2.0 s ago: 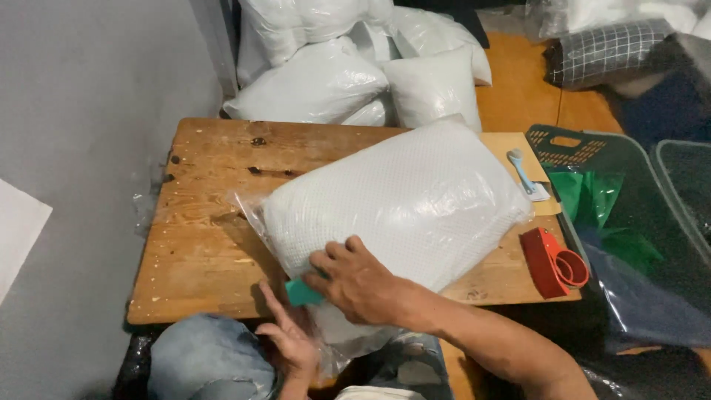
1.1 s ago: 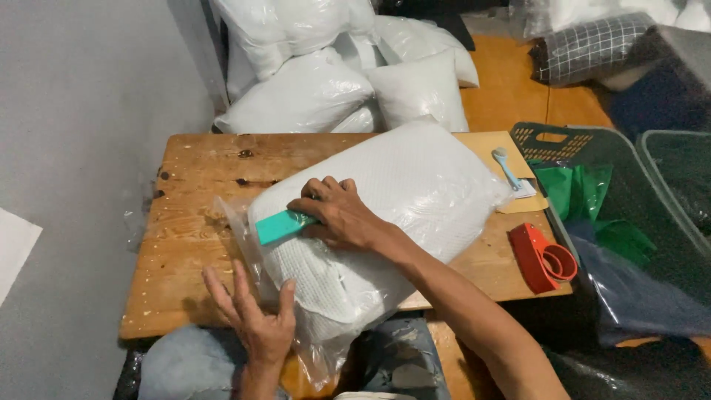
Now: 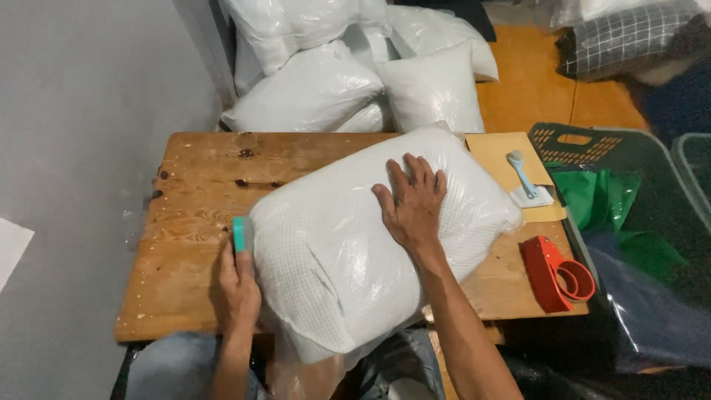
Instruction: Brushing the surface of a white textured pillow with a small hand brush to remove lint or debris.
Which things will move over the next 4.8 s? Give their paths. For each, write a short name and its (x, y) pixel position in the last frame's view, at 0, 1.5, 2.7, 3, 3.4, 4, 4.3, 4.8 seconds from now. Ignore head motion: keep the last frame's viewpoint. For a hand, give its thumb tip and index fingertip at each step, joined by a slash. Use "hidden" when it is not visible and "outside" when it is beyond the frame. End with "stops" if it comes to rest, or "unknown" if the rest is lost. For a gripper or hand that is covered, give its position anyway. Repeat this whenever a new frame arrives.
white textured pillow in clear plastic bag: (372, 236) (366, 228) (365, 228) (364, 227) (369, 229) (365, 233) (368, 230) (373, 211)
small teal hand brush: (240, 237) (311, 243) (263, 312) (316, 347) (248, 257) (262, 176) (245, 188) (240, 208)
left hand: (242, 251)/(232, 234) (317, 256)/(300, 228) (275, 317)/(243, 304) (328, 357)/(298, 337) (254, 268)/(235, 258) (254, 182)/(259, 177) (247, 196)/(235, 181) (243, 221)/(249, 224)
right hand: (379, 187)/(389, 165) (374, 169)/(383, 157) (375, 165)/(380, 153) (375, 165)/(379, 154) (379, 173)/(386, 159) (384, 175)/(391, 160) (376, 167)/(385, 156) (400, 167)/(392, 152)

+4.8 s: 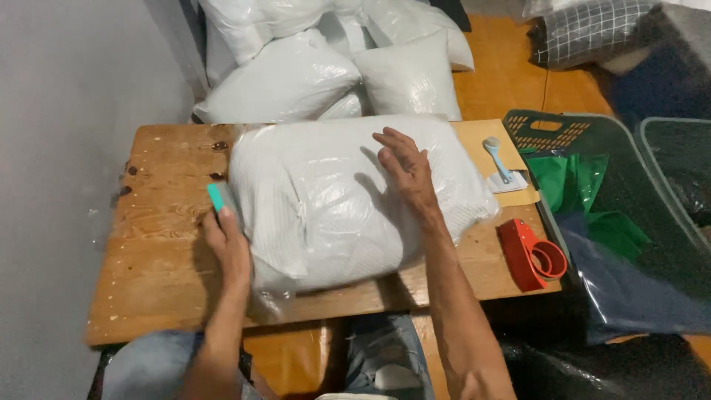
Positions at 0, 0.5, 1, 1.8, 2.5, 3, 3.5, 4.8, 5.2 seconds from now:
white textured pillow in clear plastic bag: (355, 200) (358, 190) (358, 191) (357, 195) (350, 195) (355, 209) (355, 211) (359, 206) (350, 214)
small teal hand brush: (218, 201) (302, 275) (169, 277) (175, 258) (363, 277) (303, 286) (372, 251) (303, 286) (441, 152)
left hand: (222, 213)/(228, 217) (315, 286)/(286, 272) (186, 276)/(165, 283) (189, 258)/(159, 259) (256, 246)/(230, 218) (288, 310)/(286, 305) (297, 292)/(285, 291) (291, 314)/(291, 308) (313, 313)/(309, 304)
right hand: (380, 152)/(372, 138) (340, 178)/(354, 149) (344, 182)/(356, 152) (345, 190)/(356, 155) (371, 295)/(371, 265) (315, 311)/(295, 289) (369, 273)/(386, 245) (307, 311)/(300, 281) (431, 169)/(449, 143)

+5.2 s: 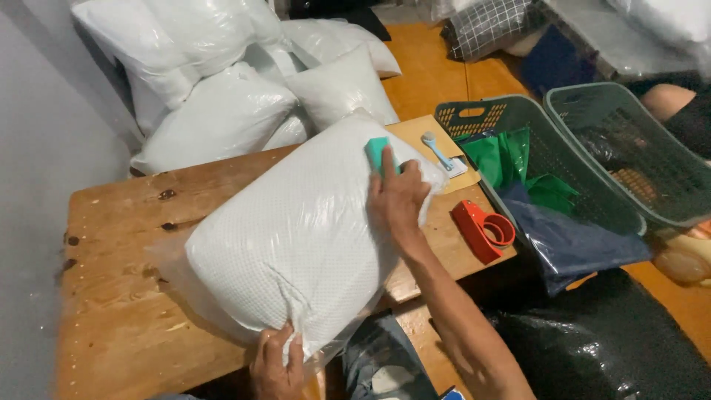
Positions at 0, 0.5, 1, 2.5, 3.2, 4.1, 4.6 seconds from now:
white textured pillow in clear plastic bag: (311, 231) (311, 236) (311, 234) (323, 242) (319, 241) (263, 258) (265, 249)
small teal hand brush: (381, 156) (306, 164) (345, 142) hidden (382, 109) (335, 160) (325, 191)
left hand: (297, 336)/(290, 328) (291, 344)/(285, 336) (279, 258)/(228, 235) (293, 295)/(216, 290) (283, 294)/(208, 285) (303, 249)/(246, 208) (302, 249)/(245, 206)
right hand: (375, 173)/(387, 146) (320, 183)/(307, 153) (348, 158)/(348, 135) (250, 187)/(257, 196) (393, 114)/(391, 113) (337, 183)/(339, 157) (334, 220)/(328, 191)

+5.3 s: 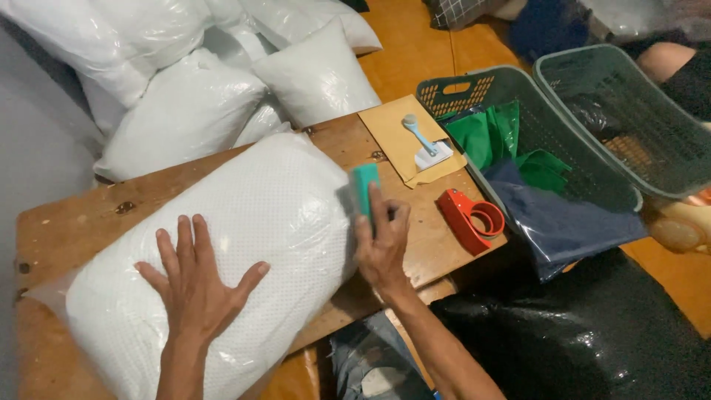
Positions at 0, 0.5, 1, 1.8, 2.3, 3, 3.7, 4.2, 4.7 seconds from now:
white textured pillow in clear plastic bag: (217, 272) (224, 268) (225, 266) (224, 265) (216, 269) (205, 276) (212, 281) (211, 291) (208, 296)
small teal hand brush: (368, 192) (360, 226) (375, 215) (361, 236) (358, 205) (320, 169) (245, 196) (250, 138) (281, 124)
left hand: (263, 263)/(194, 219) (260, 262)/(204, 213) (250, 256)/(199, 208) (249, 255)/(198, 208) (255, 263)/(197, 213) (278, 294)/(206, 242) (291, 302)/(217, 258) (302, 312)/(222, 272) (307, 318)/(233, 280)
right hand: (363, 216)/(377, 185) (353, 253)/(368, 224) (365, 236)/(391, 207) (354, 247)/(368, 224) (349, 224)/(366, 194) (325, 193)/(321, 159) (262, 236)/(238, 194) (260, 164)/(248, 140) (272, 139)/(281, 146)

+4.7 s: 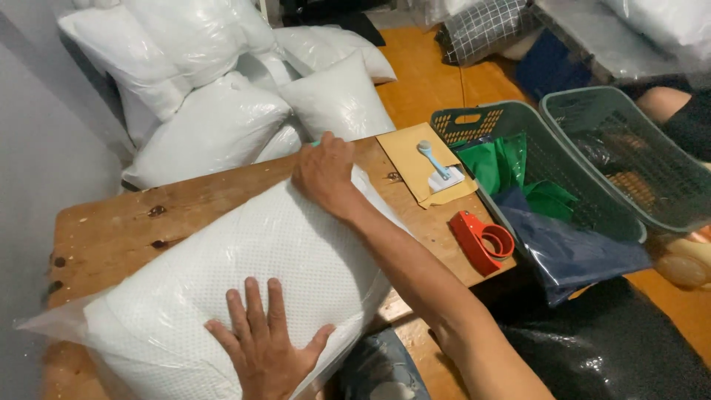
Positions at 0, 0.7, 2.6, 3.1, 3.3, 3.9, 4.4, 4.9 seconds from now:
white textured pillow in clear plastic bag: (247, 294) (252, 292) (258, 297) (254, 291) (221, 275) (293, 249) (278, 274) (290, 275)
small teal hand brush: (315, 144) (406, 234) (388, 189) (395, 203) (412, 175) (305, 253) (405, 200) (393, 183)
left hand: (334, 323)/(272, 281) (338, 328)/(276, 284) (350, 361)/(286, 324) unknown
right hand: (307, 157)/(313, 164) (417, 241)/(409, 224) (397, 200)/(397, 184) (399, 218)/(398, 201) (414, 197)/(414, 173) (320, 277)/(325, 243) (399, 218)/(413, 191) (386, 205)/(393, 178)

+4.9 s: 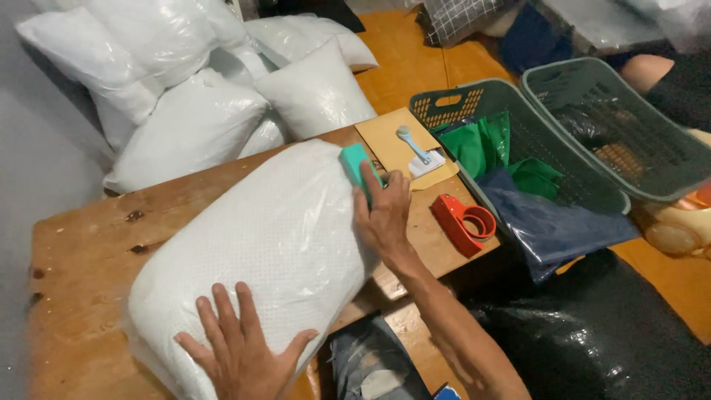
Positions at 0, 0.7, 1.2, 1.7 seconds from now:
white textured pillow in clear plastic bag: (258, 272) (261, 277) (258, 287) (262, 278)
small teal hand brush: (360, 171) (291, 171) (298, 156) (304, 145)
left hand: (315, 332)/(236, 286) (322, 346)/(254, 317) (324, 350)/(262, 326) (323, 354)/(258, 330)
right hand: (355, 194)/(358, 165) (302, 198)/(295, 177) (303, 152)/(308, 151) (308, 151)/(317, 150)

